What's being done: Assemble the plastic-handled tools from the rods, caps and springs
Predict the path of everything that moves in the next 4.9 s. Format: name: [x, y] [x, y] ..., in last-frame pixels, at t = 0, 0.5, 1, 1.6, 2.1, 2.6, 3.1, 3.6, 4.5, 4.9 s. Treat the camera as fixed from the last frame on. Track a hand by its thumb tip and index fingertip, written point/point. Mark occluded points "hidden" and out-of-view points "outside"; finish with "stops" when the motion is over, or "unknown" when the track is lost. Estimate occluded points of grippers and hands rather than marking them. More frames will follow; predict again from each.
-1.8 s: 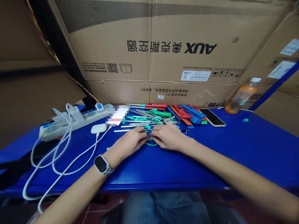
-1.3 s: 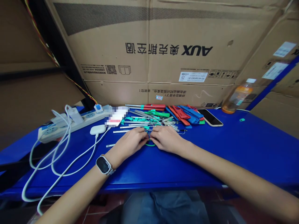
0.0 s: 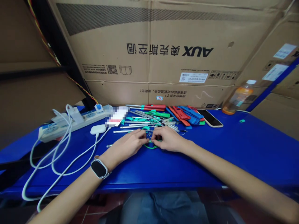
left hand: [144, 142]/[148, 144] [147, 141]/[150, 142] [144, 140]/[146, 142] [142, 142]/[143, 146] [142, 143]/[142, 147] [143, 144]/[147, 146] [149, 148]/[149, 145] [150, 149]/[150, 145] stops
right hand: [154, 141]/[153, 143] [152, 142]/[152, 142] [154, 140]/[154, 142] [155, 140]/[154, 142] [156, 140]/[155, 141] [155, 140]/[154, 141] [156, 146]/[152, 143] [156, 147]/[153, 143] [160, 141]/[158, 143] [160, 139]/[158, 141]

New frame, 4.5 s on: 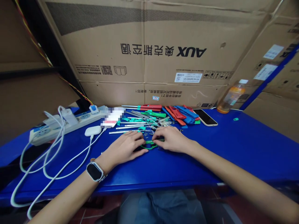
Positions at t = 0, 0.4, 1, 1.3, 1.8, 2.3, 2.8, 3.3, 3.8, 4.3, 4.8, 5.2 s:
small teal plastic trigger: hidden hidden hidden hidden hidden hidden hidden [139, 133] [138, 132] [145, 129] [150, 133] [147, 141]
left hand: [148, 151]/[145, 146] [147, 149]/[145, 147] [136, 146]/[140, 140] [138, 143]/[141, 144] [140, 143]/[143, 144] [142, 143]/[143, 145] [143, 143]/[143, 145] [139, 142]/[140, 140] [129, 132]/[133, 134] [143, 133]/[147, 132] [148, 133]/[149, 133] [145, 139]/[148, 140]
right hand: [156, 141]/[154, 143] [156, 139]/[154, 141] [157, 141]/[155, 142] [146, 147]/[144, 141] [145, 148]/[144, 144] [145, 147]/[144, 144] [145, 147]/[144, 144] [155, 131]/[154, 135] [138, 134]/[142, 134] [146, 132]/[148, 133] [150, 133]/[153, 133] [158, 142]/[155, 142]

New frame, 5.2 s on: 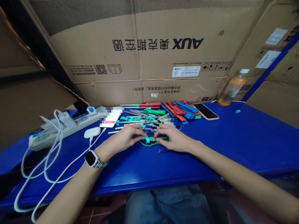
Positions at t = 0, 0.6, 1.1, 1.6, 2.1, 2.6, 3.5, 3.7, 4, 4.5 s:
left hand: [145, 137]/[148, 138] [144, 138]/[147, 139] [144, 138]/[147, 140] [146, 139]/[147, 138] [145, 144]/[146, 145] [145, 143]/[145, 147] [142, 140]/[144, 143] [139, 140]/[145, 139] [143, 131]/[147, 132] [140, 122]/[141, 124]
right hand: [158, 139]/[155, 140] [157, 139]/[154, 141] [157, 139]/[153, 141] [155, 138]/[153, 137] [150, 141]/[150, 141] [151, 139]/[151, 141] [147, 142]/[146, 137] [158, 131]/[154, 130] [166, 127]/[164, 127] [155, 113]/[153, 112]

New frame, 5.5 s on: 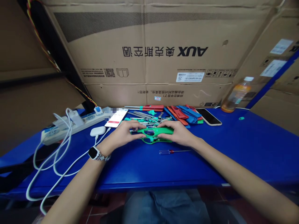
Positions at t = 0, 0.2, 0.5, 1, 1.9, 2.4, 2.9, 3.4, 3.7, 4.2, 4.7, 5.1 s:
green handle cover shell: [157, 131] [155, 135] [155, 137] [156, 138] [155, 139] [156, 145] [158, 145] [156, 145] stops
purple-handled screwdriver: [170, 152] [170, 152] [170, 152] [170, 152] [170, 152] [170, 152] [168, 133] [154, 120] [153, 121] [161, 119] stops
left hand: [146, 136]/[146, 130] [142, 138]/[143, 136] [140, 139]/[141, 138] [141, 140]/[141, 139] [146, 142]/[146, 138] [148, 147]/[145, 144] [149, 149]/[143, 146] [144, 147]/[139, 144] [145, 148]/[138, 146] [148, 132]/[145, 129] [149, 131]/[147, 134] [150, 132]/[150, 135]
right hand: [158, 137]/[157, 130] [158, 140]/[157, 133] [157, 142]/[156, 136] [160, 142]/[161, 139] [159, 143]/[156, 139] [166, 151]/[167, 144] [166, 132]/[167, 134] [151, 118]/[152, 120] [150, 121]/[151, 123] [159, 114]/[160, 116] [160, 114]/[162, 116] [155, 119]/[158, 120]

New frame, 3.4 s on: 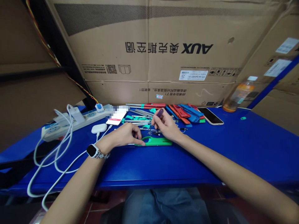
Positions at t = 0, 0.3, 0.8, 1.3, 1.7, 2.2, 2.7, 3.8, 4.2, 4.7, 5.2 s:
green lighter body with metal rod: [157, 142] [157, 143] [156, 142] [156, 142] [156, 142] [164, 141] [157, 138] [157, 138] [157, 138] [157, 138] [153, 141]
green handle cover shell: [158, 144] [158, 145] [157, 144] [157, 144] [157, 144] [165, 142] [158, 140] [158, 140] [158, 139] [158, 139] [154, 143]
purple-handled screwdriver: [158, 118] [157, 119] [165, 117] [168, 116] [166, 117] [181, 115] [175, 120] [175, 121] [173, 121] [171, 121] [167, 123]
left hand: [147, 145]/[141, 142] [147, 146]/[140, 144] [150, 130]/[148, 127] [151, 129]/[149, 132] [152, 130]/[152, 134] [173, 146]/[170, 139] [165, 143]/[163, 138] [165, 143]/[164, 138] [165, 143]/[164, 138] [165, 143]/[163, 138] [171, 116]/[166, 115]
right hand: [154, 116]/[155, 118] [153, 119]/[154, 121] [162, 112]/[163, 114] [163, 112]/[165, 115] [159, 117]/[161, 118] [173, 110]/[175, 115] [167, 118]/[169, 121] [168, 118]/[170, 121] [166, 120]/[168, 123] [162, 122]/[165, 124] [160, 121]/[162, 126]

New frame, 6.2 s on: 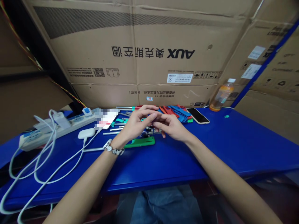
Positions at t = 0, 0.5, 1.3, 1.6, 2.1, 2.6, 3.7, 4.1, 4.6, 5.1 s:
purple-handled screwdriver: [153, 125] [154, 125] [155, 124] [154, 124] [155, 123] [154, 124] [157, 120] [156, 120] [162, 132] [166, 135]
left hand: [159, 115]/[161, 116] [158, 115]/[162, 115] [159, 115]/[158, 119] [160, 116]/[157, 116] [159, 115]/[155, 115] [150, 129]/[150, 129] [153, 144]/[151, 140] [153, 144]/[151, 141] [147, 145]/[144, 137] [141, 147]/[142, 140]
right hand: [152, 124]/[151, 124] [152, 125]/[153, 125] [149, 124]/[154, 120] [148, 125]/[156, 124] [149, 125]/[159, 123] [150, 125]/[154, 125] [149, 118]/[159, 118] [151, 119]/[154, 120] [155, 127]/[159, 132] [160, 131]/[161, 129]

